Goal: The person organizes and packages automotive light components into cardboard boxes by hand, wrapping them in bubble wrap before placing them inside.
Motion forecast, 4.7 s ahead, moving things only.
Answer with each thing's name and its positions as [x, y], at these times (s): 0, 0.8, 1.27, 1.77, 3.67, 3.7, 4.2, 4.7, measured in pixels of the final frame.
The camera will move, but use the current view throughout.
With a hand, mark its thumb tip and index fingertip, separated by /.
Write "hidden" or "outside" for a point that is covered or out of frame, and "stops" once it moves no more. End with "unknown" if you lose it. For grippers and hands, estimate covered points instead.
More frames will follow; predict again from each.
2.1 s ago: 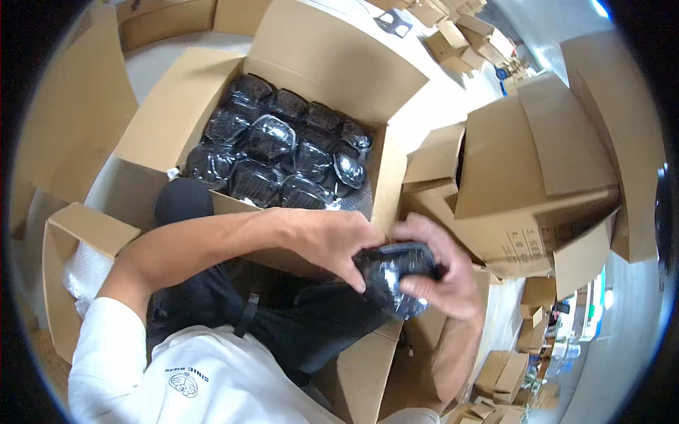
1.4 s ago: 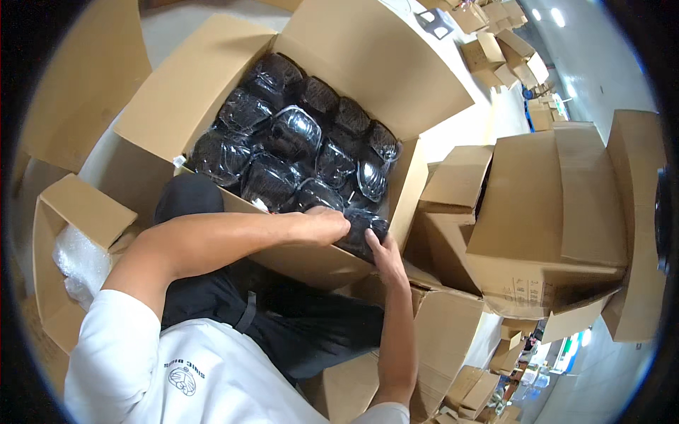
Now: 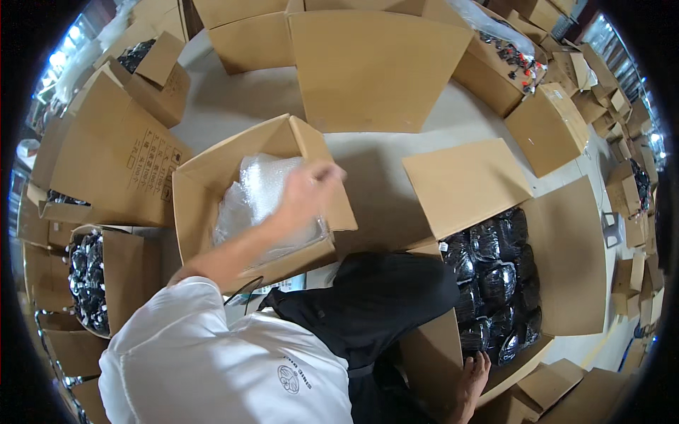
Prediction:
clear bubble wrap sheet: [269, 201] [242, 184] [260, 126] [323, 153] [472, 292] [475, 292] [479, 258] [479, 258]
black plastic-wrapped light unit: hidden hidden hidden hidden hidden hidden outside [355, 415]
left hand: [339, 178]/[337, 177] [234, 118]/[237, 119] outside [227, 35]/[231, 20] [466, 290]/[496, 283] [465, 286]/[494, 281] [467, 282]/[488, 279] [450, 280]/[471, 278]
right hand: [471, 360]/[481, 352] [486, 348]/[493, 342] [415, 254]/[428, 234] [446, 225]/[446, 195] [475, 351]/[494, 344] [475, 355]/[492, 347] outside [340, 423]/outside

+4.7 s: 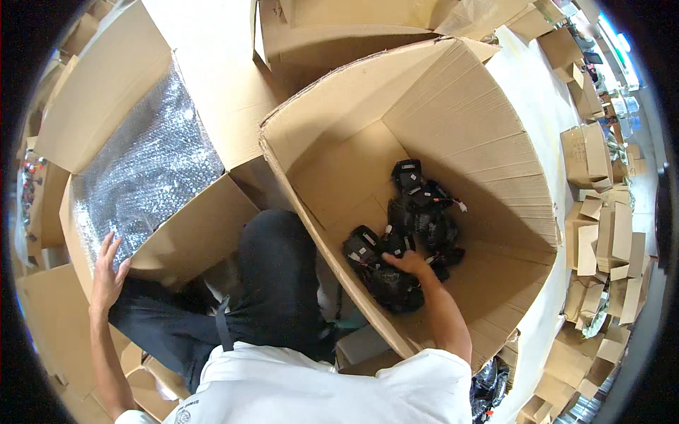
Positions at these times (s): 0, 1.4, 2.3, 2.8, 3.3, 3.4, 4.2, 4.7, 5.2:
black plastic-wrapped light unit: [363, 249] [368, 224] [71, 135] [98, 227] [104, 223] [107, 208] [76, 166] [104, 178] [90, 192]
black plastic-wrapped light unit: hidden hidden [159, 213] [154, 223] [180, 305] [178, 311] [165, 308] [137, 301] [101, 264]
black plastic-wrapped light unit: hidden hidden [116, 194] [126, 233] [144, 277] [144, 282] [136, 281] [110, 280] [84, 277]
left hand: [123, 264]/[117, 239] [130, 266]/[122, 244] [102, 217]/[125, 190] [129, 250]/[135, 233] [150, 308]/[156, 274] [149, 313]/[155, 280] [142, 310]/[146, 278] [117, 305]/[118, 280] [89, 285]/[91, 273]
right hand: [384, 259]/[408, 253] [384, 246]/[390, 245] [104, 158]/[118, 152] [104, 207]/[132, 196] [104, 223]/[114, 199] [124, 227]/[115, 187] [75, 152]/[80, 136] [112, 173]/[117, 175] [63, 261]/[63, 224]

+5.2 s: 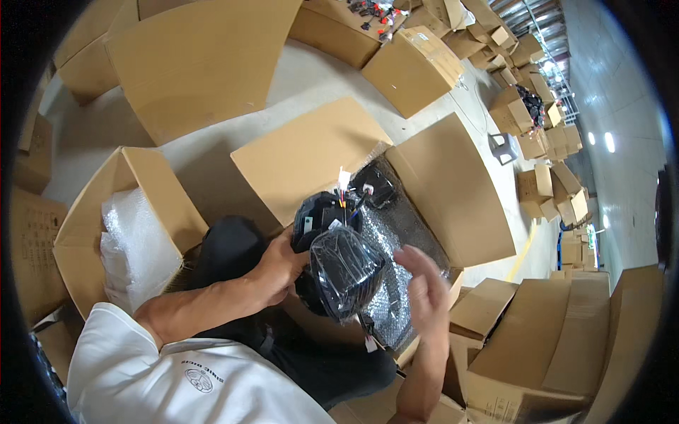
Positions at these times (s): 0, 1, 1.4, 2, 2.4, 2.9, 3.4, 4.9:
black plastic-wrapped light unit: [347, 270] [411, 234] [393, 212] [402, 215] stops
black plastic-wrapped light unit: [314, 284] [312, 232] [310, 238] [355, 235] [387, 263] [423, 247] stops
black plastic-wrapped light unit: [324, 219] [303, 175] [302, 177] [340, 195] [349, 210] [353, 218] [449, 257] [435, 273]
left hand: [328, 251]/[324, 228] [305, 218]/[300, 189] [302, 223]/[295, 193] [339, 234]/[335, 210] [331, 218]/[340, 214] [333, 236]/[341, 229] [365, 255]/[367, 235] [329, 292]/[333, 288]
right hand: [399, 280]/[410, 249] [433, 223]/[425, 211] [400, 191]/[408, 180] [334, 277]/[340, 251] [395, 286]/[403, 270] [427, 250]/[438, 250] [453, 269]/[447, 261] [307, 412]/[312, 413]

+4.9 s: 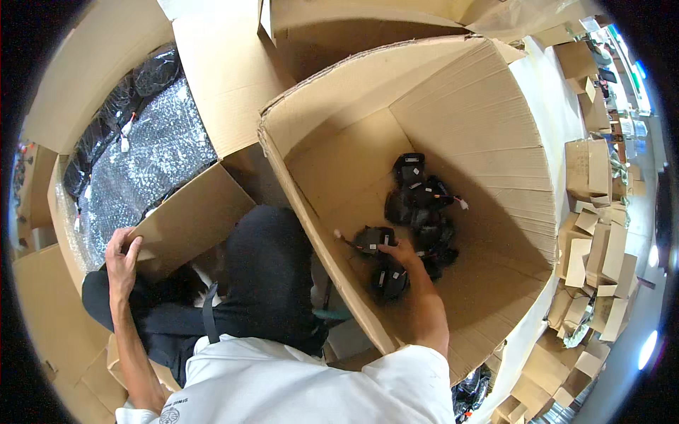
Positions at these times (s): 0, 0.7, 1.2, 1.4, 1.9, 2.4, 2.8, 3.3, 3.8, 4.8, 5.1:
black plastic-wrapped light unit: [373, 241] [347, 242] [469, 160] [524, 44] [49, 252] [82, 255] [54, 253] [82, 191] [91, 192] [78, 218] [78, 218]
black plastic-wrapped light unit: hidden hidden [423, 233] [313, 265] [139, 305] [115, 251] [74, 267] [58, 287] [60, 279] [103, 174] [96, 183]
black plastic-wrapped light unit: hidden hidden [411, 191] [352, 130] [145, 253] [117, 221] [82, 233] [63, 318] [63, 309] [57, 272] [68, 229]
left hand: [137, 240]/[135, 233] [129, 247]/[126, 239] [161, 224]/[155, 202] [253, 315]/[129, 168] [143, 299]/[135, 241] [112, 249]/[116, 223] [82, 261]/[78, 238] [63, 320]/[59, 316] [63, 311]/[60, 305] [47, 290]/[53, 275] [42, 243]/[59, 227]
right hand: [382, 244]/[391, 235] [355, 251]/[365, 243] [476, 184]/[467, 178] [556, 135]/[500, 85] [46, 247]/[62, 231] [51, 238]/[29, 211] [87, 283]/[41, 231] [72, 182]/[80, 185] [86, 202]/[101, 199] [101, 168]/[123, 156] [76, 211]/[46, 217]

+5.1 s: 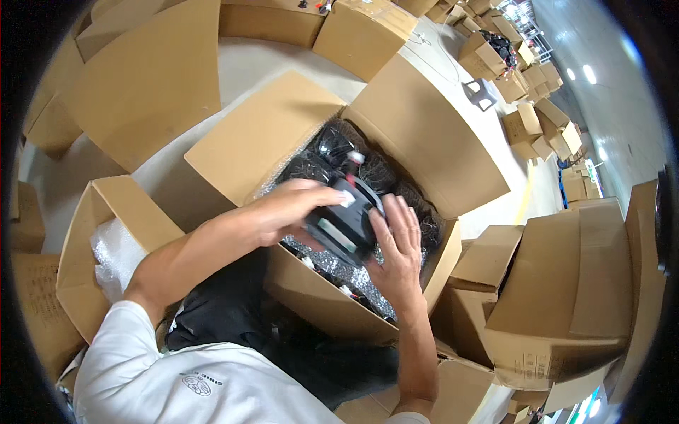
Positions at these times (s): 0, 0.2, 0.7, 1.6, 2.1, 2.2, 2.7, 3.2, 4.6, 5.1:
black plastic-wrapped light unit: [345, 219] [437, 213] [415, 229] [393, 233] [381, 236] stops
black plastic-wrapped light unit: hidden hidden hidden hidden hidden hidden hidden hidden [404, 332] [503, 276]
black plastic-wrapped light unit: hidden hidden hidden hidden hidden hidden hidden hidden [371, 344] [441, 277]
left hand: [343, 188]/[343, 201] [402, 177]/[387, 185] [358, 255]/[362, 241] [359, 239]/[384, 232] [361, 316]/[364, 306] [361, 316]/[363, 306] [363, 316]/[364, 304] [366, 325]/[363, 307] [387, 338]/[395, 321] [437, 296]/[454, 267]
right hand: [373, 245]/[377, 208] [441, 234]/[444, 217] [436, 231]/[423, 221] [390, 235]/[396, 235] [400, 406]/[387, 409] [377, 400]/[364, 403] [375, 397]/[367, 390] [376, 395]/[370, 391] [437, 358]/[455, 343] [499, 317]/[521, 301]

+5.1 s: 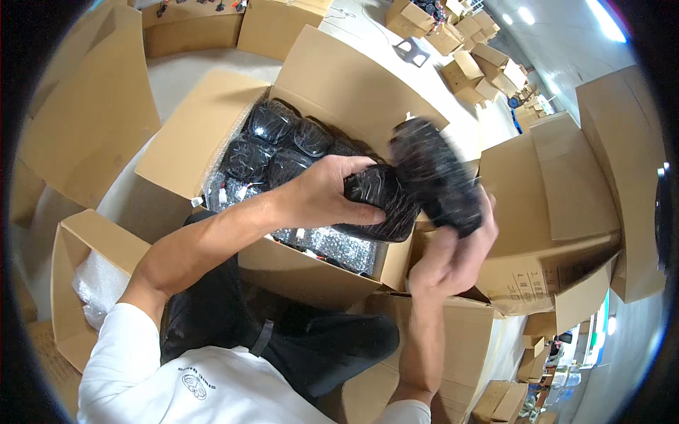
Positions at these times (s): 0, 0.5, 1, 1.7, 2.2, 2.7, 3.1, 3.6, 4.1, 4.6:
black plastic-wrapped light unit: [435, 175] [368, 210] [365, 216] stops
black plastic-wrapped light unit: [380, 201] [306, 152] [325, 196] [279, 221] [240, 181] [229, 201] [241, 194] stops
left hand: [380, 220]/[390, 189] [309, 151]/[305, 139] [330, 217]/[329, 158] [305, 201]/[310, 178] [200, 217]/[199, 208] [222, 203]/[231, 173] [199, 203]/[228, 174] [234, 231]/[259, 208] [273, 272]/[304, 252] [291, 277]/[314, 252]
right hand: [450, 221]/[469, 199] [378, 206]/[388, 207] [360, 201]/[389, 166] [296, 229]/[304, 200] [256, 173]/[246, 173] [243, 199]/[250, 203] [275, 252]/[280, 234] [409, 366]/[408, 370] [346, 378]/[351, 382] [349, 385]/[348, 389]

